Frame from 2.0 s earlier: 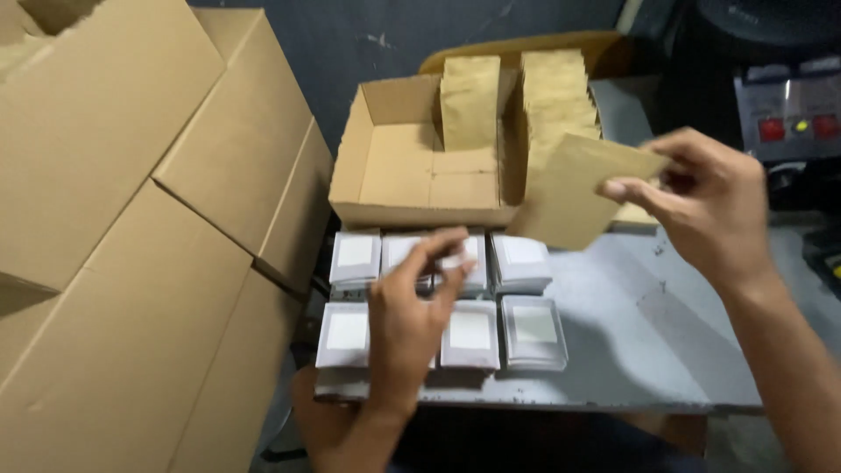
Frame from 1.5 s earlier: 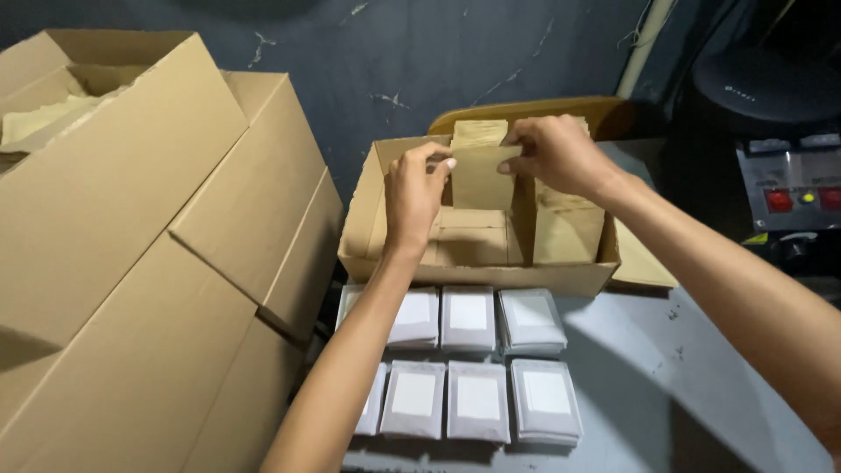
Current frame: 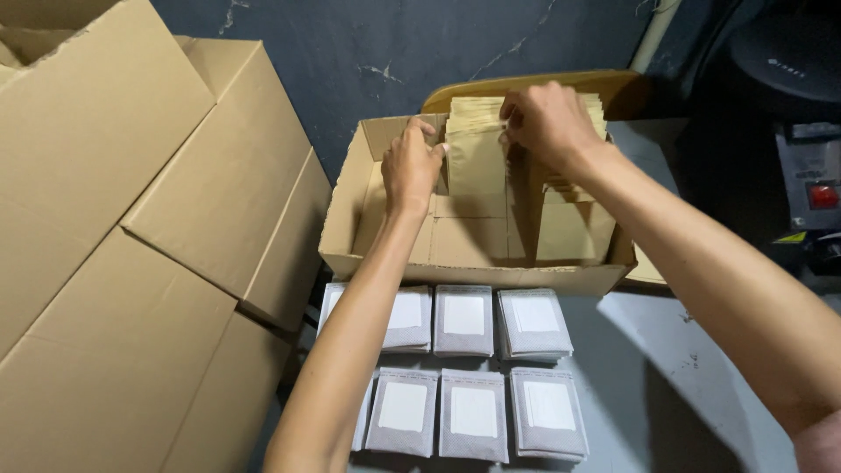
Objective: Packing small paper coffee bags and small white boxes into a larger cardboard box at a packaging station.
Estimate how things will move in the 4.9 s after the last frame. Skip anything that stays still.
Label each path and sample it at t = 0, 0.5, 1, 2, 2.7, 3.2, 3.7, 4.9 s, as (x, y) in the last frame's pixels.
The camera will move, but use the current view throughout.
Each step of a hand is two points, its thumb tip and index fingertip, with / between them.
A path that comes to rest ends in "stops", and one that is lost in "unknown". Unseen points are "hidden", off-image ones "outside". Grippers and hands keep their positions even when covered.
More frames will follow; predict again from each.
kraft paper coffee pouch: (645, 265) (645, 265) (645, 265) (724, 252) (561, 367) (509, 386) (501, 395) (517, 404)
left hand: (444, 148)/(431, 134) (448, 151)/(434, 137) (486, 269)/(480, 247) (504, 415)/(497, 382) (518, 409)/(517, 393) (448, 400)/(449, 410) (445, 398)/(441, 416) (485, 425)/(458, 411)
right hand: (513, 128)/(508, 117) (641, 71)/(655, 123) (679, 257)/(704, 241) (715, 259)/(741, 243) (560, 401)/(582, 300) (570, 367)/(558, 338) (560, 377)/(569, 336) (561, 370)/(555, 369)

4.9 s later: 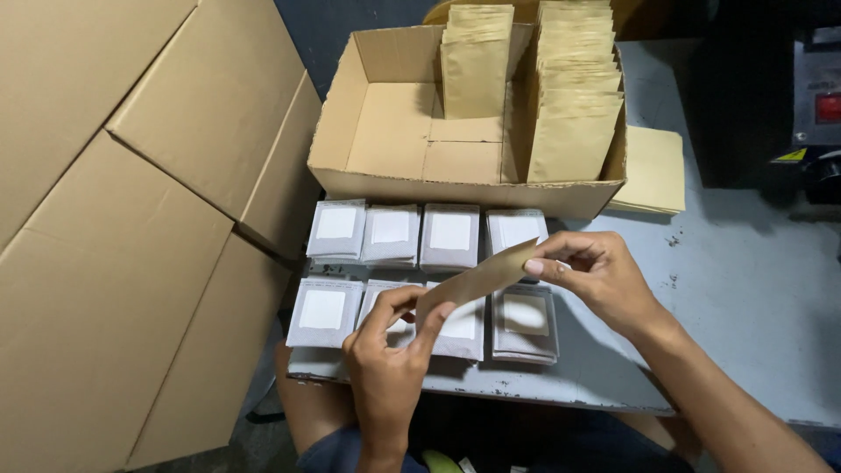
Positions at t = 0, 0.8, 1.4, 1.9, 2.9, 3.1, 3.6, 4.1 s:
kraft paper coffee pouch: (476, 281) (487, 276) (499, 261) (492, 276) (458, 276) (456, 273) (396, 289) (384, 308)
left hand: (449, 308)/(426, 297) (462, 303)/(444, 294) (456, 301)/(432, 267) (431, 284)/(433, 275) (480, 305)/(392, 228) (479, 300)/(393, 223) (397, 318)/(336, 250) (371, 335)/(333, 267)
right hand: (527, 265)/(523, 267) (542, 288)/(507, 269) (556, 250)/(523, 243) (544, 266)/(515, 271) (517, 326)/(505, 316) (518, 324)/(500, 316) (518, 282)/(521, 270) (520, 346)/(523, 312)

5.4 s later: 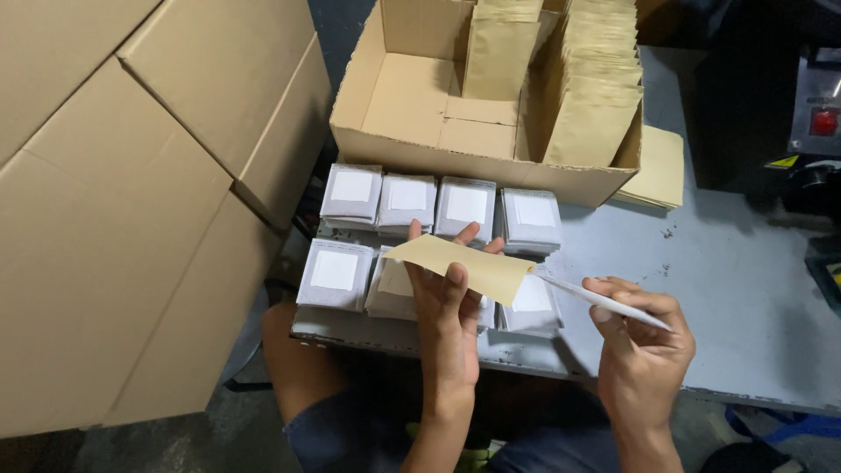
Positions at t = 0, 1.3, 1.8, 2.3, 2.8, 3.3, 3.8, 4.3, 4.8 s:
kraft paper coffee pouch: (461, 267) (503, 275) (533, 285) (544, 287) (538, 296) (542, 313) (571, 305) (545, 337) (575, 299)
white drip coffee sachet: (602, 301) (531, 279) stops
left hand: (455, 266)/(415, 222) (477, 289)/(457, 234) (474, 284)/(470, 282) (489, 296)/(479, 293) (493, 300)/(483, 292) (494, 306)/(485, 274) (496, 312)/(493, 281) (476, 301)/(483, 302) (490, 316)/(438, 234)
right hand: (597, 308)/(618, 305) (556, 319)/(589, 309) (589, 316)/(606, 300) (591, 296)/(592, 298) (590, 312)/(576, 299) (604, 330)/(560, 310) (645, 322)/(617, 334) (618, 353)/(607, 378) (594, 369)/(602, 338)

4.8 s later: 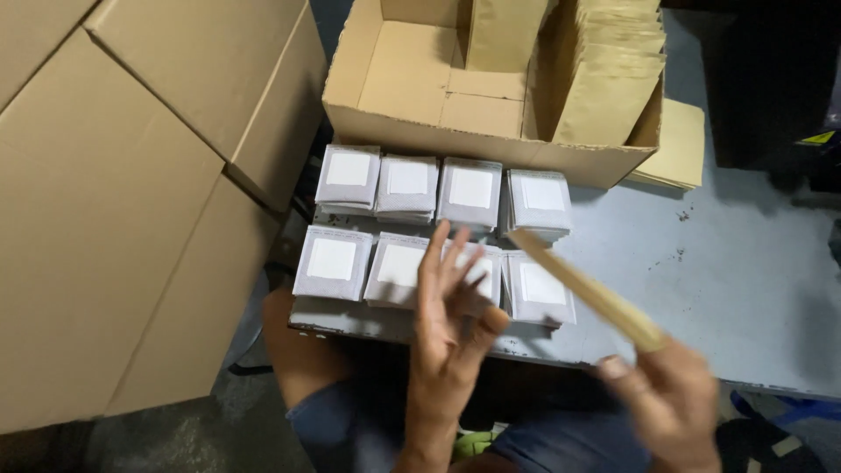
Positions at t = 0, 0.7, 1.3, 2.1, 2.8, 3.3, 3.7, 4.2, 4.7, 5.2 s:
kraft paper coffee pouch: (587, 290) (443, 273) (443, 265) (495, 276) (516, 288) (525, 294) (564, 281) (592, 305) (573, 322) (572, 331)
white drip coffee sachet: (540, 286) (540, 286) (591, 311) (640, 332) (628, 328) hidden hidden hidden hidden hidden
left hand: (499, 321)/(440, 225) (452, 283)/(392, 220) (451, 275)/(390, 219) (503, 283)/(443, 228) (536, 303)/(459, 242) (550, 309)/(473, 249) (521, 295)/(502, 277) (535, 317)/(523, 335) (505, 319)/(504, 327) (514, 315)/(516, 323)
right hand: (607, 364)/(616, 331) (529, 350)/(551, 280) (579, 325)/(586, 304) (594, 336)/(613, 331) (588, 321)/(606, 314) (582, 349)/(623, 317) (609, 310)/(670, 291) (659, 293)/(634, 337) (647, 303)/(626, 347) (644, 299)/(601, 298)

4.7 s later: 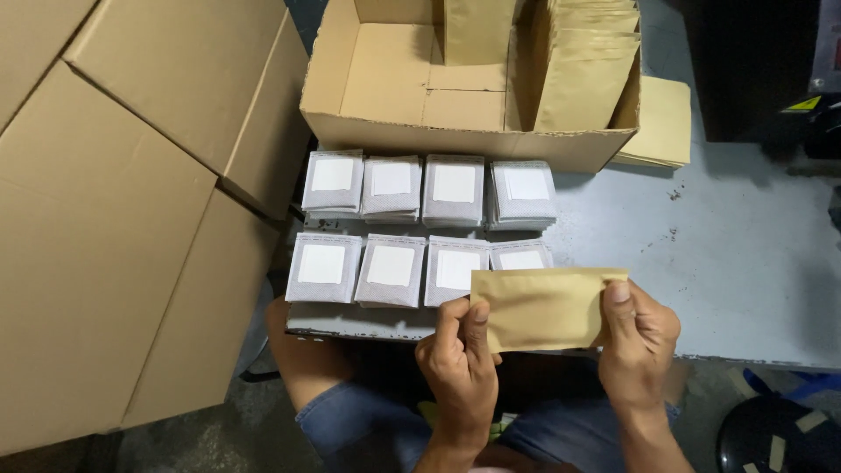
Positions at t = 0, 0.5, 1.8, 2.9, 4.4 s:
kraft paper coffee pouch: (548, 309) (548, 318) (488, 266) (533, 80) (477, 13)
left hand: (479, 311)/(481, 318) (485, 307)/(490, 314) (461, 282)/(454, 280) (465, 58)/(466, 51) outside
right hand: (621, 285)/(606, 330) (619, 281)/(579, 284) (539, 308)/(541, 330) (579, 67)/(606, 50) outside

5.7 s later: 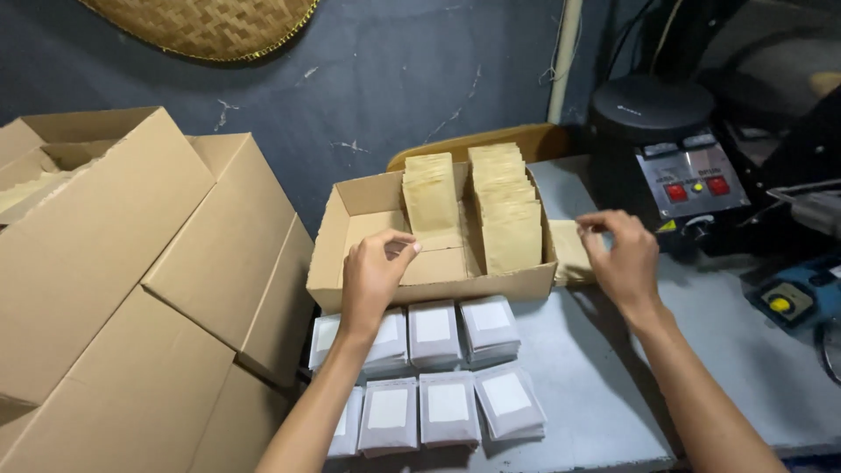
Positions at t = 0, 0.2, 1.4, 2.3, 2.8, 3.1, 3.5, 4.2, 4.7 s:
kraft paper coffee pouch: (569, 247) (569, 247) (622, 240) (527, 399) (510, 403) (498, 359) (516, 355) (463, 357) (476, 373)
left hand: (418, 247)/(417, 242) (434, 274)/(429, 263) (474, 366)/(475, 346) (464, 384)/(474, 388) (465, 354)/(463, 359) (453, 349)/(443, 334) (424, 343)/(466, 335) (419, 355)/(425, 360) (431, 366)/(431, 379)
right hand: (586, 234)/(580, 224) (579, 275)/(577, 249) (654, 249)/(665, 250) (585, 345)/(587, 372) (516, 377)/(509, 348) (514, 342)/(529, 340) (538, 332)/(539, 339) (520, 346)/(528, 323) (525, 365)/(545, 343)

